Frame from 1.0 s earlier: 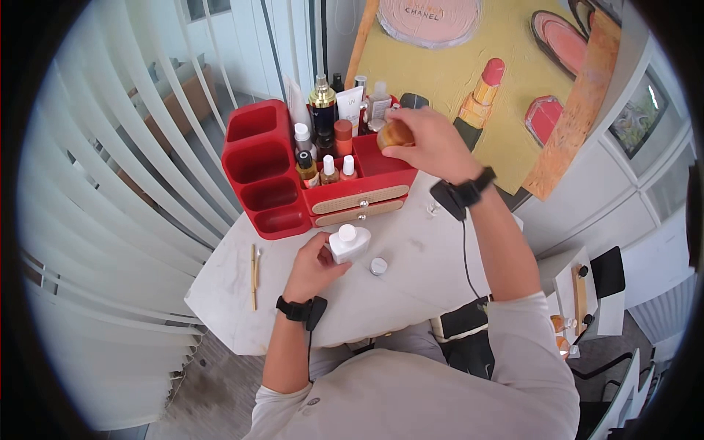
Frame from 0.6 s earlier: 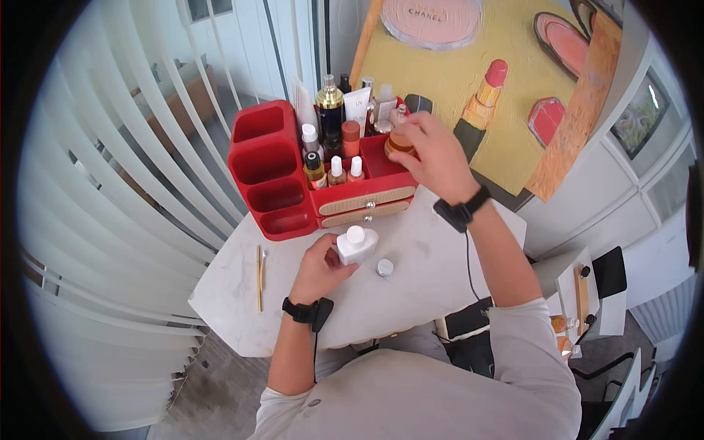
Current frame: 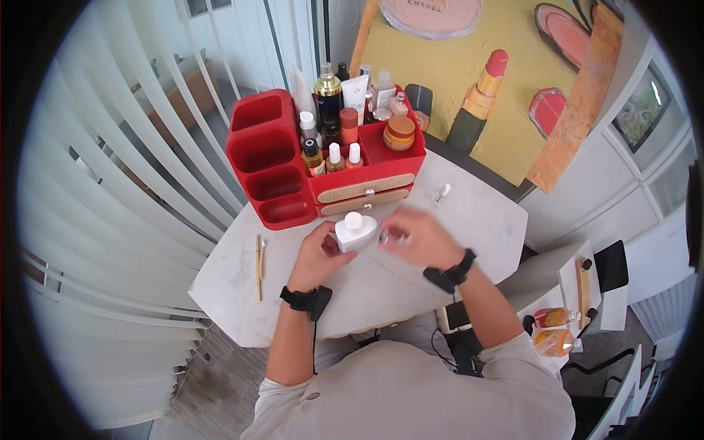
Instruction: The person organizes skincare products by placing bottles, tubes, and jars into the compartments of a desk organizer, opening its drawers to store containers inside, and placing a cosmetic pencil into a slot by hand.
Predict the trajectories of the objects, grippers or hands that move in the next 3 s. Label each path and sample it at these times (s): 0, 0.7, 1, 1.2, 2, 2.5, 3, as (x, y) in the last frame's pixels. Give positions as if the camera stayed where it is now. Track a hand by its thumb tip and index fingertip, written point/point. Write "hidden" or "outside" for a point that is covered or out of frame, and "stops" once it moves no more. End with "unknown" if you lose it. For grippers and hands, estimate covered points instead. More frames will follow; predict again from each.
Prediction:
large white bottle: (355, 231) (351, 232) (354, 230) (350, 228) (377, 118) (374, 127) (388, 126)
small white-lidded jar: (389, 236) (369, 140) (369, 140) (369, 140) hidden hidden hidden
small clear bottle with white cap: (441, 194) (441, 194) (441, 194) (440, 202) (428, 140) (412, 143) (414, 145)
left hand: (353, 254)/(345, 231) (354, 254)/(346, 230) (355, 255)/(347, 228) (354, 249)/(342, 219) (399, 127)/(389, 90) (373, 129)/(383, 83) (269, 278)/(247, 273)
right hand: (386, 248)/(380, 226) (395, 129)/(404, 118) (442, 193)/(451, 183) (430, 213)/(437, 199) (422, 142)/(427, 135) (418, 149)/(415, 133) (431, 200)/(431, 190)

